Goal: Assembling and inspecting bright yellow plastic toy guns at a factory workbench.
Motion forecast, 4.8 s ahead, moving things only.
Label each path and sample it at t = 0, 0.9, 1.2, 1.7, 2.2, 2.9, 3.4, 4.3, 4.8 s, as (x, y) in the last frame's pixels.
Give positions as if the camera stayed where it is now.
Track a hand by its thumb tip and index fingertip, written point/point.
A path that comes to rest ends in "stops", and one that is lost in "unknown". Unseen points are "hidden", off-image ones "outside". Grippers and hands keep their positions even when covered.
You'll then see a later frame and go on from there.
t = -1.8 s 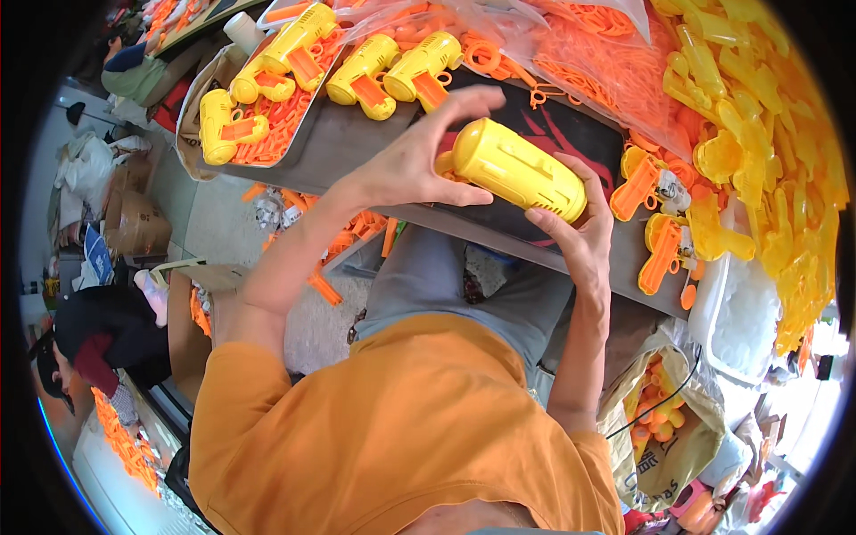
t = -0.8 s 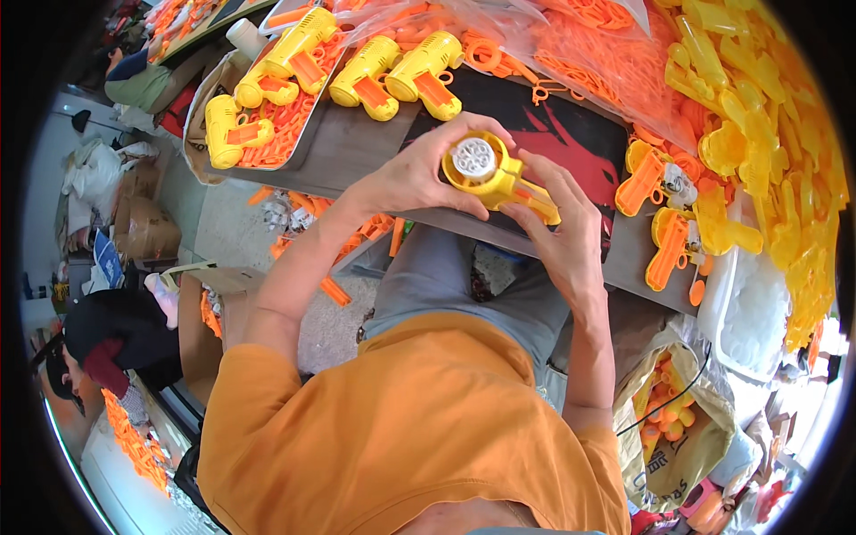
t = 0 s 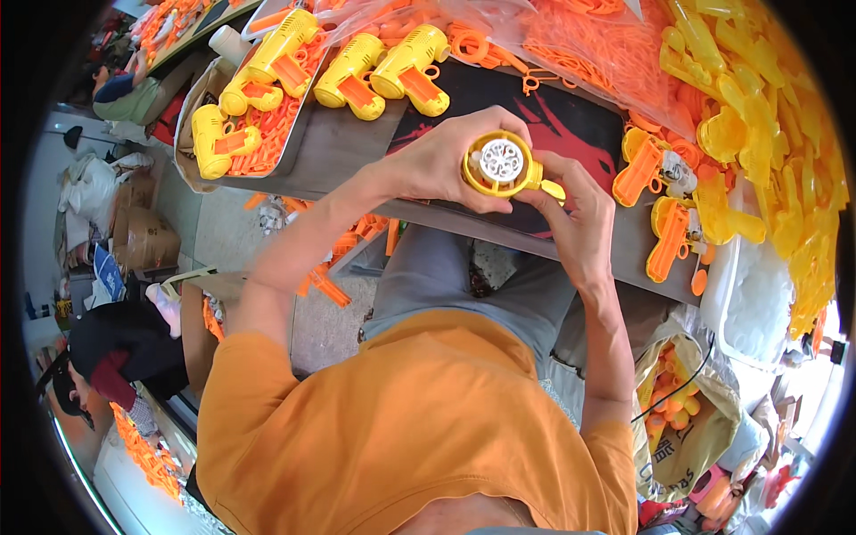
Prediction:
yellow toy gun with orange grip: (506, 167) (482, 105) (353, 19) (365, 28) stops
toy gun body with orange grip and white mechanism: (646, 165) (646, 165) (646, 165) (646, 165) (621, 146) (494, 160) (473, 180) (486, 170) (488, 173)
yellow toy gun half shell: hidden hidden hidden hidden hidden hidden (655, 152) (524, 165) (521, 163)
left hand: (503, 213)/(523, 148) (480, 144)/(454, 69) (341, 23)/outside (583, 119)/(585, 106) (595, 114)/(598, 112) (471, 128)/(476, 115) (611, 138)/(682, 110) (508, 182)/(542, 142) (496, 179)/(527, 146)
right hand: (524, 193)/(532, 153) (544, 202)/(550, 167) (566, 201)/(569, 177) (587, 194)/(593, 177) (748, 272)/(750, 259) (803, 238)/(810, 250) (705, 167)/(685, 145) (540, 200)/(561, 133) (542, 199)/(558, 135)

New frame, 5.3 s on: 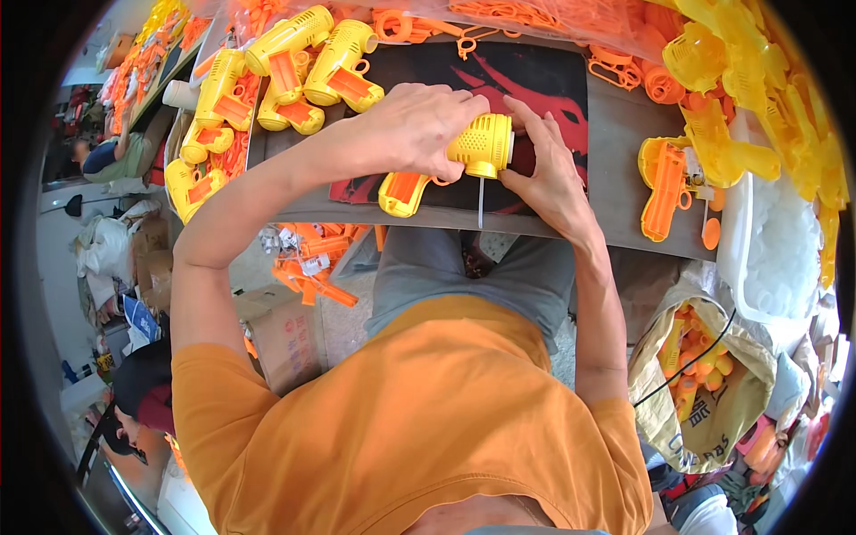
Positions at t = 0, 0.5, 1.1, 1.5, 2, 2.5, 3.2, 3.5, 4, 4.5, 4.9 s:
left hand: (448, 165)/(475, 114) (449, 171)/(466, 123) (447, 163)/(475, 115) (447, 171)/(471, 119) (435, 145)/(435, 101) (453, 153)/(492, 103) (442, 153)/(481, 108) (441, 162)/(478, 117) (443, 164)/(481, 116) (454, 161)/(485, 103) (433, 144)/(415, 101)
right hand: (507, 171)/(507, 99) (508, 171)/(508, 100) (506, 172)/(504, 104) (507, 170)/(510, 103) (499, 163)/(511, 115) (500, 171)/(510, 91) (498, 165)/(503, 98) (497, 168)/(504, 98) (492, 176)/(510, 99) (503, 145)/(501, 129) (518, 144)/(509, 124)

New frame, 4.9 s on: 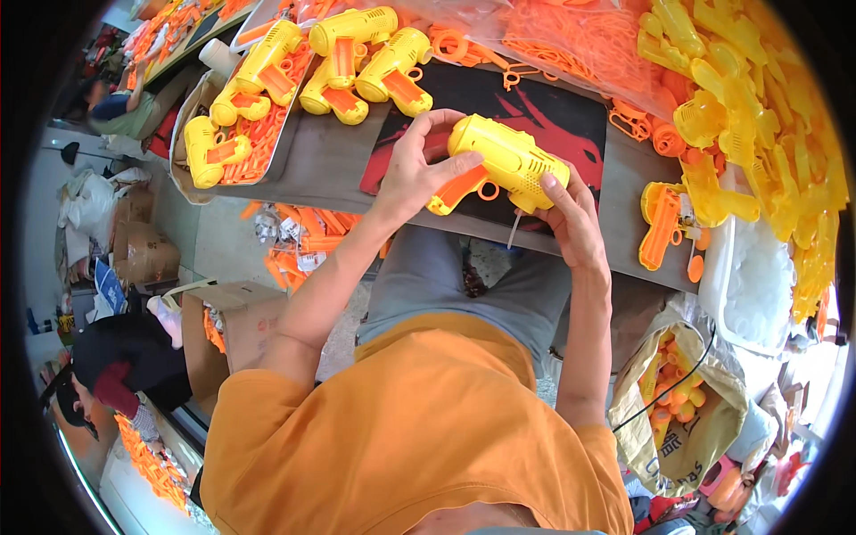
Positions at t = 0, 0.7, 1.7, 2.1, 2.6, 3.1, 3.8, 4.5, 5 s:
toy gun body with orange grip and white mechanism: (492, 166) (496, 179) (511, 168) (529, 151) (527, 149) (524, 151) (462, 122) (453, 127) (250, 20)
yellow toy gun half shell: (511, 155) (504, 167) (519, 176) (543, 158) (543, 156) (539, 155) (451, 112) (434, 117) (246, 1)
left hand: (476, 156)/(464, 116) (493, 194)/(498, 143) (484, 201)/(522, 125) (527, 178)/(581, 110) (522, 183)/(571, 119) (523, 180)/(569, 109) (472, 142)/(473, 75) (455, 136)/(457, 82) (251, 5)/outside
right hand: (548, 171)/(537, 155) (538, 180)/(550, 144) (527, 202)/(545, 128) (562, 152)/(582, 143) (561, 142)/(578, 151) (561, 130)/(576, 120) (527, 185)/(521, 144) (505, 178)/(511, 146) (530, 212)/(531, 177)

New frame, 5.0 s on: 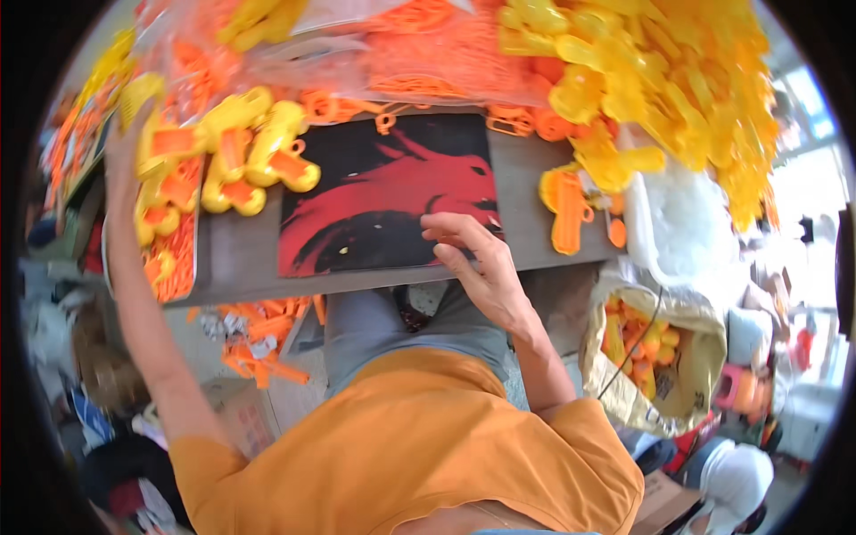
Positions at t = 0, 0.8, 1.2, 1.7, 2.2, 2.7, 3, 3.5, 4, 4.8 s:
toy gun body with orange grip and white mechanism: (147, 120) (187, 127) stops
yellow toy gun half shell: (139, 104) (183, 121) stops
toy gun body with orange grip and white mechanism: (568, 202) (539, 190) (508, 192) (379, 202) (388, 192) (384, 201) (376, 219) (356, 249) (381, 224) (375, 226)
yellow toy gun half shell: hidden hidden hidden hidden hidden hidden (692, 16) (401, 144) (421, 204) (413, 207)
yellow toy gun half shell: (613, 160) (613, 160) (618, 165) (580, 189) stops
left hand: (144, 108)/(133, 101) (499, 168)/(500, 149) (478, 165)/(487, 163) (345, 182)/(358, 173) (386, 273)/(371, 219) (383, 274)/(374, 231) (367, 274)/(373, 241) (399, 189)/(375, 97) (407, 225)/(438, 173) (392, 230)/(423, 183)
right hand: (439, 251)/(431, 217) (526, 227)/(540, 208) (589, 192)/(604, 177) (681, 209)/(677, 200) (725, 123)/(723, 118) (729, 3)/(739, 7) (737, 40)/(727, 36) (474, 131)/(445, 129) (445, 229)/(453, 160) (438, 227)/(438, 165)

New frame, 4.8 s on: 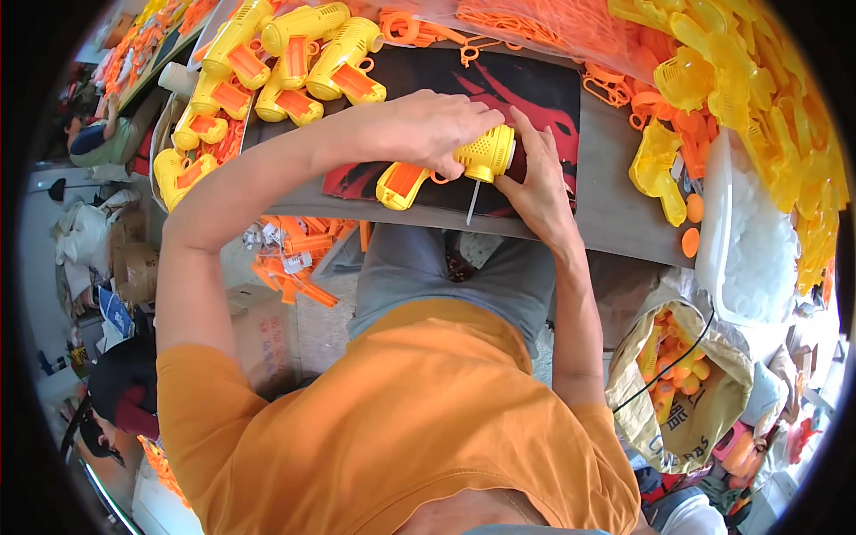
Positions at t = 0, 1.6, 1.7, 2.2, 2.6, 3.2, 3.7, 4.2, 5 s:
toy gun body with orange grip and white mechanism: (431, 160) (465, 154) (462, 154) (425, 112) (436, 114) (441, 105) (399, 111) (390, 120) (470, 118)
yellow toy gun half shell: (476, 148) (473, 168) (471, 170) (406, 107) (420, 111) (433, 114) (391, 119) (391, 128) (493, 121)
orange plastic ring: hidden hidden hidden hidden hidden hidden (536, 125) (502, 112) (530, 99)
left hand: (449, 168)/(492, 124) (451, 201)/(457, 124) (443, 200)/(450, 122) (434, 162)/(432, 56) (447, 126)/(436, 39) (460, 147)/(458, 67) (423, 148)/(397, 79) (413, 153)/(390, 84) (499, 157)/(505, 82)
right hand: (500, 175)/(511, 109) (496, 209)/(523, 127) (495, 207)/(525, 125) (502, 186)/(516, 122) (498, 181)/(511, 139) (642, 103)/(660, 112) (563, 119)/(543, 125) (505, 88)/(518, 72) (533, 103)/(533, 77)

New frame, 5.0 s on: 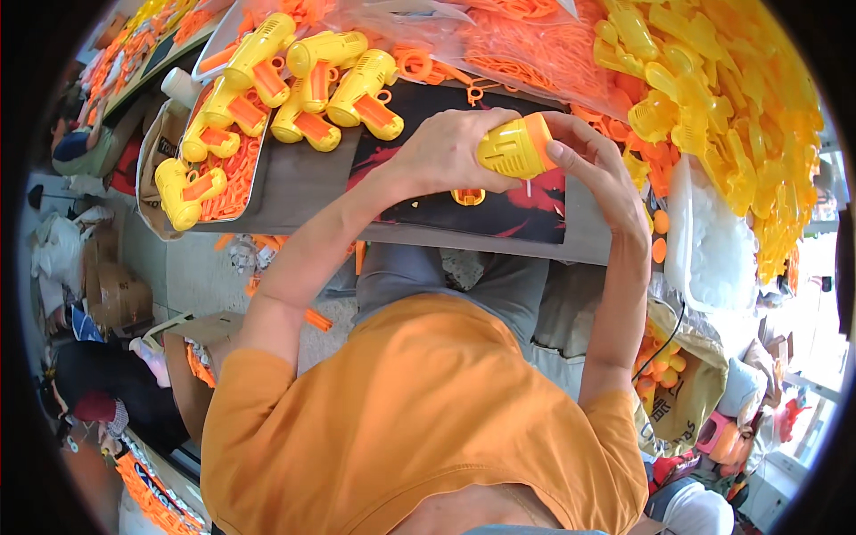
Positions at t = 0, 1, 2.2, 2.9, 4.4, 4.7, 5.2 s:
toy gun body with orange grip and white mechanism: (498, 154) (518, 219) (447, 110) (475, 124) (443, 173) (442, 171) (459, 179)
yellow toy gun half shell: (508, 156) (520, 231) (436, 117) (466, 128) (430, 179) (428, 175) (446, 186)
orange plastic ring: (540, 140) (551, 228) (433, 66) (453, 80) hidden hidden hidden
left hand: (512, 187)/(517, 124) (508, 247)/(547, 213) (433, 93)/(419, 71) (456, 139)/(406, 70) (441, 203)/(431, 148) (444, 199)/(432, 145) (458, 208)/(446, 150)
right hand: (547, 145)/(540, 121) (541, 169)/(516, 169) (470, 151)/(479, 138) (480, 169)/(506, 124) (690, 117)/(713, 97) (730, 137)/(734, 116) outside

